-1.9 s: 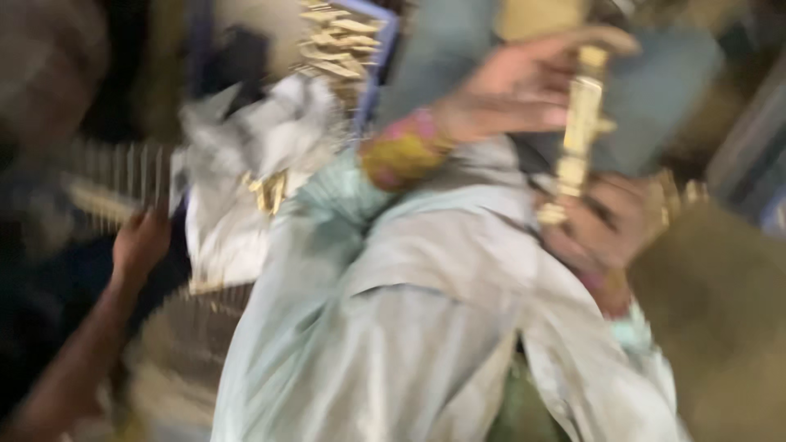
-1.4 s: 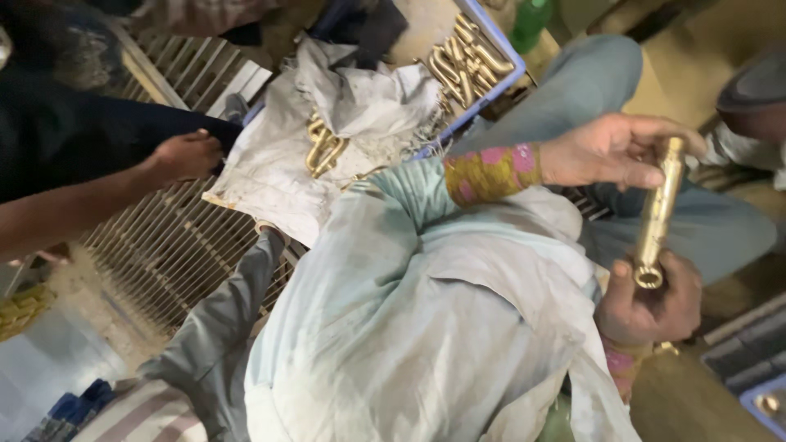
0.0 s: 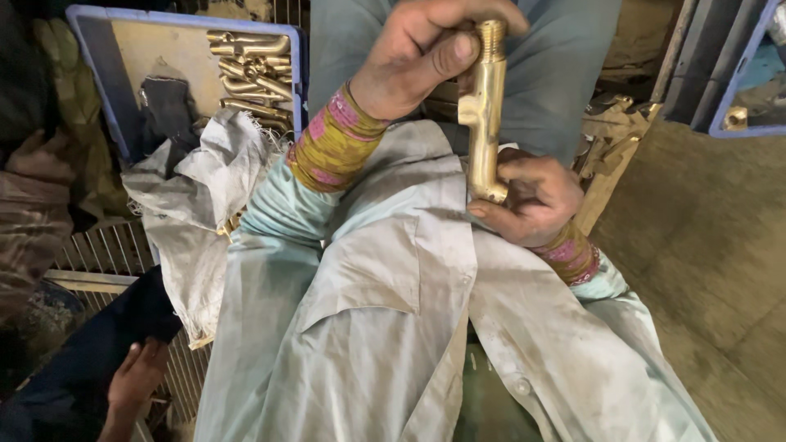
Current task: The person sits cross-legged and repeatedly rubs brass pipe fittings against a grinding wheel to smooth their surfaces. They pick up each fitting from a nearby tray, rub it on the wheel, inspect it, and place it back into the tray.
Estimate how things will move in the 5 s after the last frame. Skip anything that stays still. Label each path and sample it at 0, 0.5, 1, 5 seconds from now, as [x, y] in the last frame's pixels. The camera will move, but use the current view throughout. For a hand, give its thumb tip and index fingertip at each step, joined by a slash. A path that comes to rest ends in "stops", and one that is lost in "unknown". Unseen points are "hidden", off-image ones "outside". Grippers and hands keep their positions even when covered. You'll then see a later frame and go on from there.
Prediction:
left hand: [470, 47]/[509, 35] [462, 65]/[486, 38] [454, 68]/[483, 43] outside
right hand: [475, 206]/[507, 170] [455, 202]/[501, 175] [442, 202]/[491, 183] outside/[534, 7]

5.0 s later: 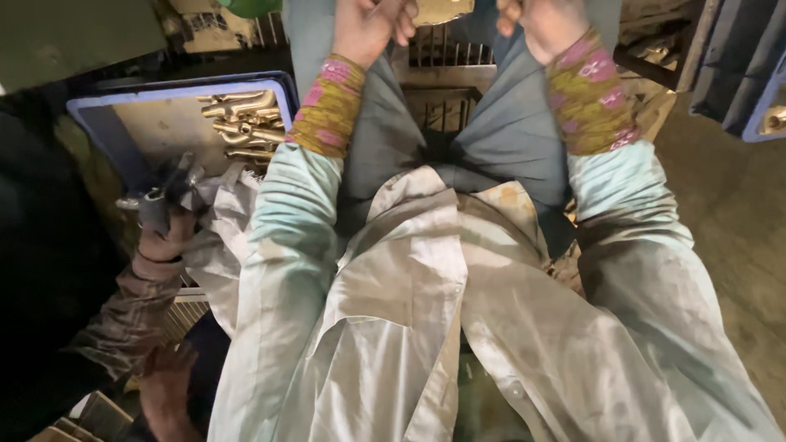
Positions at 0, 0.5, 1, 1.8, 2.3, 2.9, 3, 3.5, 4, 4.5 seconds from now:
brass pipe fitting: hidden hidden hidden [464, 210] [435, 212] [277, 109] [253, 105] [250, 108] hidden hidden
brass pipe fitting: hidden hidden hidden hidden hidden [241, 284] [241, 284] [241, 284] [232, 275] [262, 244]
left hand: outside outside outside [379, 242]/[369, 180] [387, 258]/[335, 166] [243, 107]/[226, 87] [220, 102]/[207, 96] [267, 130]/[256, 124] [263, 248]/[243, 247] [292, 225]/[288, 221]

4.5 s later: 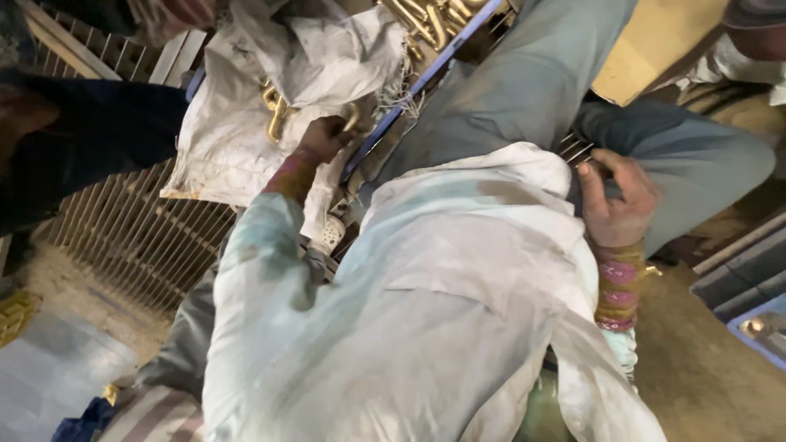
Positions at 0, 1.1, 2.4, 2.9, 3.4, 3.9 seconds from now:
brass pipe fitting: [350, 119] [587, 141] outside outside outside outside
left hand: [359, 130]/[352, 125] outside [630, 146]/[666, 104] [743, 173]/outside outside outside
right hand: [582, 166]/[595, 160] [657, 146]/[661, 127] [733, 225]/[753, 191] [671, 264]/[734, 271] [620, 265]/[700, 295] [614, 260]/[691, 290]

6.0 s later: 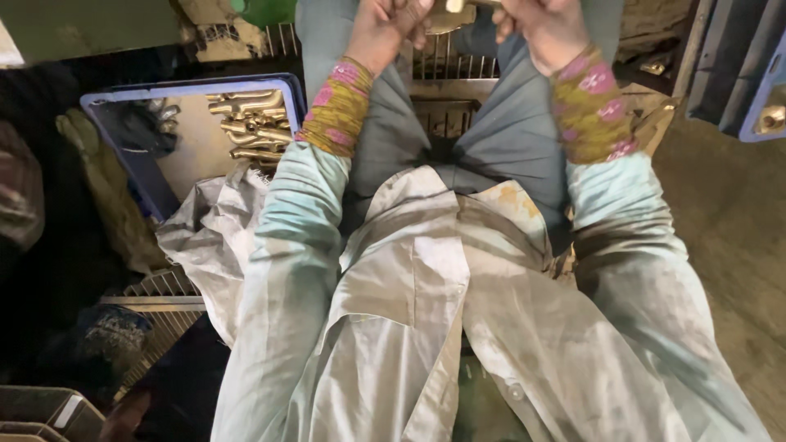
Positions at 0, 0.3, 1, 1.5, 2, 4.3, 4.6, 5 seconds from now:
brass pipe fitting: [467, 4] [466, 3] [465, 3] [464, 53] [461, 130] hidden hidden [463, 5]
left hand: [426, 2]/[426, 18] outside/[430, 12] [427, 2]/[422, 18] outside/[425, 7] [415, 115]/[432, 72] outside/[424, 7] outside/[427, 8] [422, 2]/[418, 12]
right hand: outside/[506, 1] outside/[513, 5] outside outside [473, 174]/[506, 154] unknown

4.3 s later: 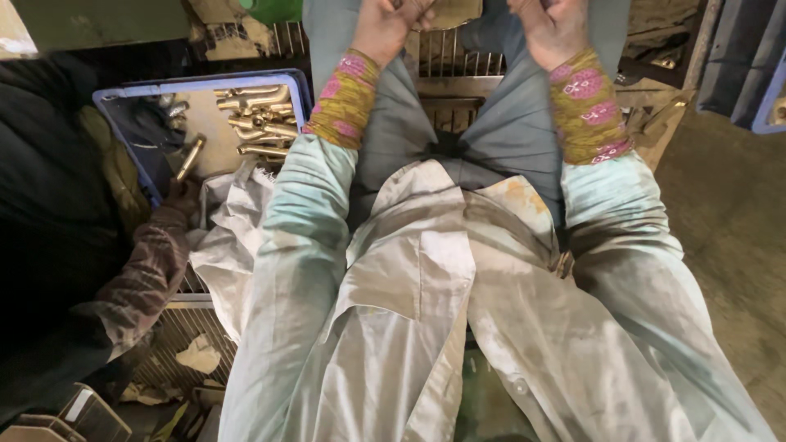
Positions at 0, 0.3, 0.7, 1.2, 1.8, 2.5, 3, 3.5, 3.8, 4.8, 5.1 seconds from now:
brass pipe fitting: hidden hidden outside [476, 35] [483, 97] [487, 137] [443, 106] [407, 81] [384, 65] [263, 130] hidden
left hand: outside/[432, 0] outside/[435, 2] outside/[426, 6] outside/[430, 6] [460, 113]/[447, 53] [448, 140]/[438, 89] [424, 1]/outside outside/[430, 7] [380, 54]/[377, 23] [281, 124]/[274, 126] [307, 213]/[308, 214]

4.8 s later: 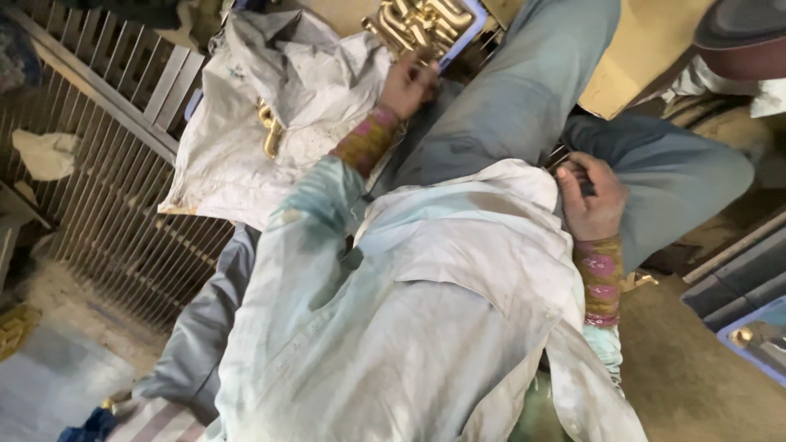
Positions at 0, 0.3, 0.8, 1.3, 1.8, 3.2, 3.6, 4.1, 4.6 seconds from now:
brass pipe fitting: [273, 138] [273, 138] [268, 112] [405, 116] [658, 165] [703, 220] [694, 217] [688, 217] [676, 201]
left hand: [437, 63]/[423, 58] [372, 146]/[367, 147] [290, 116]/[270, 106] [407, 131]/[399, 116] [625, 174]/[655, 140] [705, 180]/[730, 175] [705, 176]/[710, 177] [710, 175]/[727, 176] [684, 157]/[701, 154]
right hand: [560, 169]/[572, 157] [559, 169]/[571, 160] [562, 168]/[574, 160] [565, 170]/[576, 161] [576, 239]/[601, 185] [631, 280]/[628, 229] [633, 281]/[609, 222] [627, 275]/[597, 224] [649, 265]/[623, 219]

